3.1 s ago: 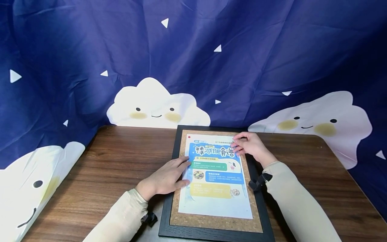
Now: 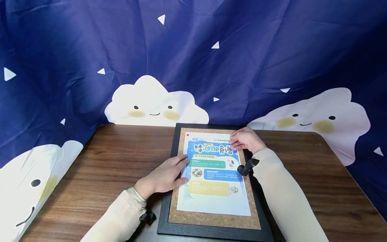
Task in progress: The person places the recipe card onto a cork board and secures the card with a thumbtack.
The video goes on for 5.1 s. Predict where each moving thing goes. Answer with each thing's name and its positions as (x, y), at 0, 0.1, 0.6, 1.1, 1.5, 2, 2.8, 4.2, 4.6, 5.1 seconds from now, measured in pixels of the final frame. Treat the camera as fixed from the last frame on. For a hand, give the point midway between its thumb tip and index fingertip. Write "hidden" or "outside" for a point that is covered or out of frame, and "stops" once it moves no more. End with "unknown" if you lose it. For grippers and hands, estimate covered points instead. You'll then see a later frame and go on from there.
right hand: (235, 138) (235, 138) (235, 139) (235, 138) (235, 138) (235, 138) (236, 138) (235, 142) (236, 146) (239, 151)

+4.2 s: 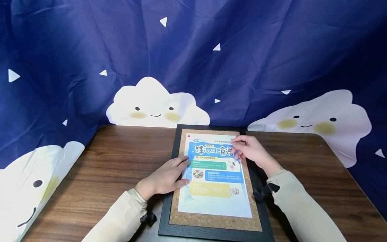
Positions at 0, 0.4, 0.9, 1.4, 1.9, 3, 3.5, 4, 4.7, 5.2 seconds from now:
right hand: (236, 144) (237, 148) (239, 153) (242, 157) (244, 160) (251, 165) (254, 167) (256, 170) (264, 176) (273, 177)

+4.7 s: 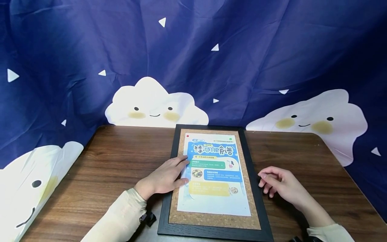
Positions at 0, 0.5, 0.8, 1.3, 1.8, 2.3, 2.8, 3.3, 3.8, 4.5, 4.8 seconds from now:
blue thumbtack: hidden hidden hidden (279, 177) (279, 177) (278, 177) hidden hidden hidden (261, 177) (258, 177)
right hand: (262, 174) (271, 176) (275, 176) (284, 174) (285, 176) (284, 178) (281, 175) (280, 176) (275, 178) (265, 177) (263, 177)

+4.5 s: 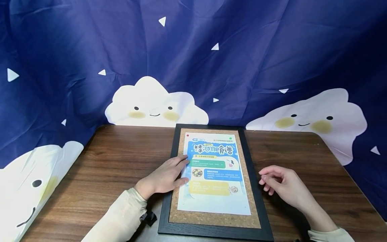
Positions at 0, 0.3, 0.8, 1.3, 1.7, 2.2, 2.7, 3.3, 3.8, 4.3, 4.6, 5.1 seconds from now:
blue thumbtack: (261, 176) (258, 176) (256, 176) (253, 177) (249, 178) (246, 178) (244, 179) (242, 180) (239, 181) (229, 186) (221, 190) (207, 195)
right hand: (265, 176) (263, 176) (260, 174) (257, 176) (254, 178) (250, 178) (248, 178) (246, 179) (244, 180) (234, 187) (225, 190) (211, 195)

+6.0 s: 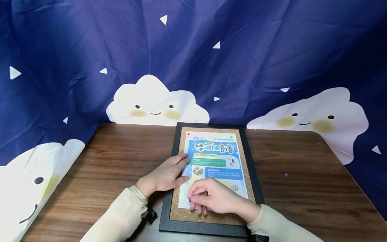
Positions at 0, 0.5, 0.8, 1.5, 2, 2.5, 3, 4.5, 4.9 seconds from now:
right hand: (194, 200) (188, 202) (187, 201) (188, 199) (188, 199) (198, 200) (206, 199) (224, 196) (228, 195)

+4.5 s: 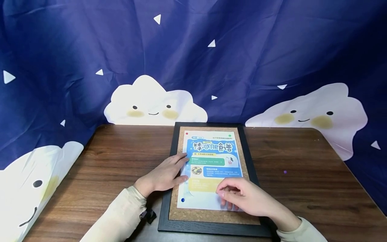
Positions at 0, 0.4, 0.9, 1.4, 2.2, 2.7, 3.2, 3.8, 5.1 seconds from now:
right hand: (222, 195) (226, 194) (230, 194) (234, 192) (240, 190) (242, 189) (246, 188) (250, 186) (269, 179)

